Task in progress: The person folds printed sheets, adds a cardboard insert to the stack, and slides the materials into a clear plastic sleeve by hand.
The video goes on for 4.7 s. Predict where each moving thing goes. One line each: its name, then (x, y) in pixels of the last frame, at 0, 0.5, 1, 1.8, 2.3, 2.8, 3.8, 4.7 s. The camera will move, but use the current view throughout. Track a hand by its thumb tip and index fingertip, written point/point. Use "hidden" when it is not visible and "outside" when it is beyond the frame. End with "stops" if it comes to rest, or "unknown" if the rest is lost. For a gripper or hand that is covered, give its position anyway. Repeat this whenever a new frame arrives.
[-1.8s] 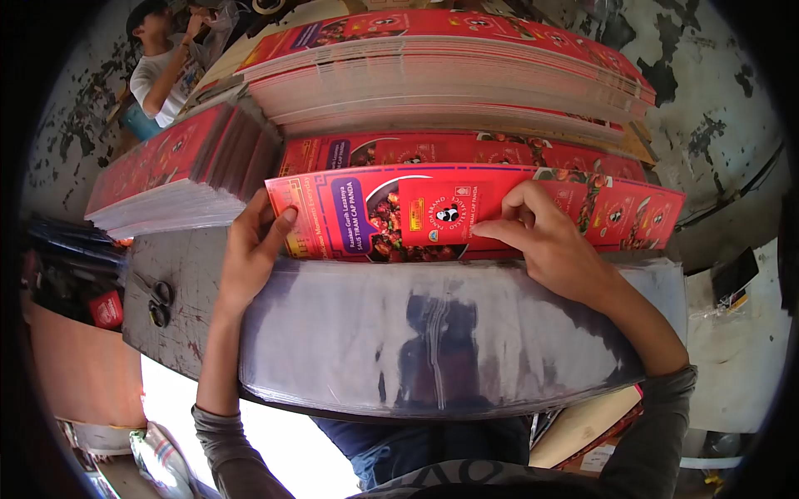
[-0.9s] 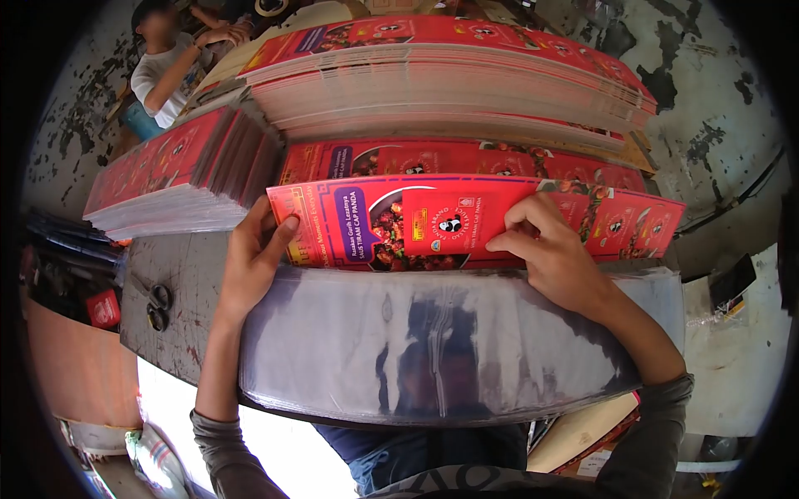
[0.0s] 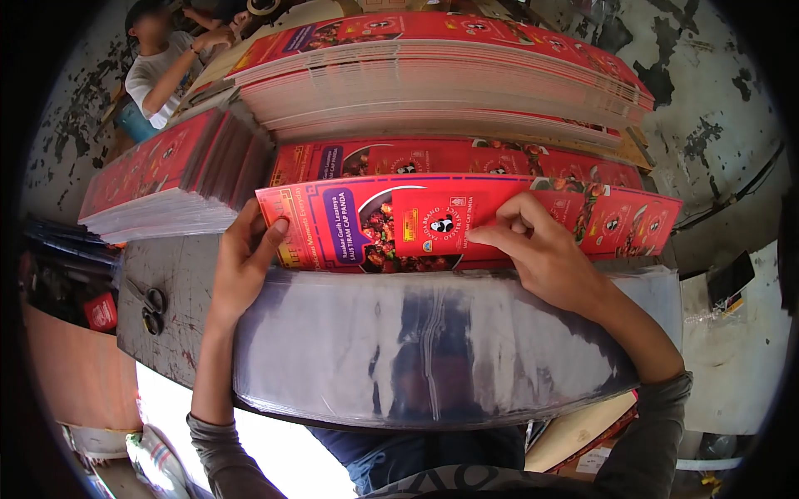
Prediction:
right hand: (516, 259)/(480, 237) (510, 255)/(482, 248) (510, 257)/(484, 249) (510, 258)/(484, 251) (514, 261)/(485, 256) stops

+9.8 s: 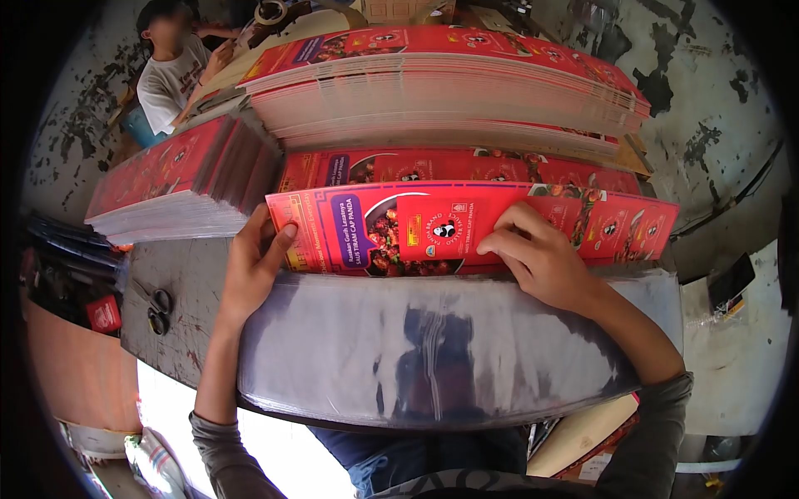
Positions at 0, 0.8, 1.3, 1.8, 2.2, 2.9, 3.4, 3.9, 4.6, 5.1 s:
right hand: (501, 256)/(490, 250) (500, 256)/(493, 254) (502, 259)/(496, 259) (507, 257)/(497, 259) (510, 257)/(499, 261) (509, 250)/(479, 239) (501, 250)/(482, 211) (509, 245)/(482, 216) (515, 249)/(474, 231) (520, 252)/(470, 227)

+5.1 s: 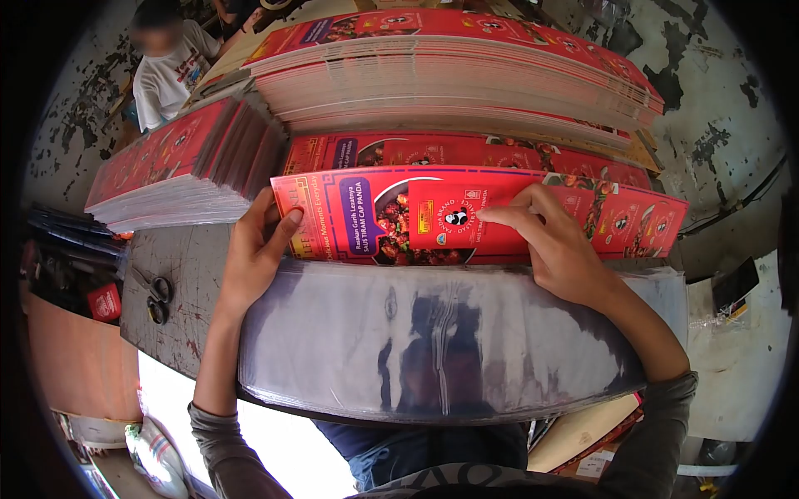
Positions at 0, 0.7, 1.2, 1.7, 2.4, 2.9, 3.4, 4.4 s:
right hand: (533, 243)/(484, 215) (528, 239)/(485, 217) (527, 240)/(488, 199) (531, 242)/(484, 192) (532, 243)/(492, 219) (533, 241)/(483, 191) (530, 247)/(484, 217) (520, 257)/(497, 247)

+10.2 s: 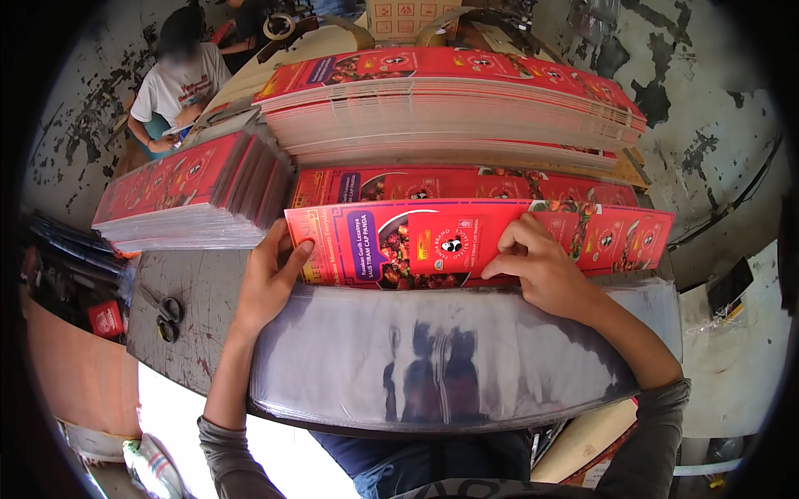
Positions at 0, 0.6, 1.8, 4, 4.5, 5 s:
right hand: (517, 275)/(495, 274) (518, 274)/(499, 275) (518, 273)/(499, 276) (493, 284)/(522, 281) (493, 325)/(530, 294) (493, 335)/(531, 299)

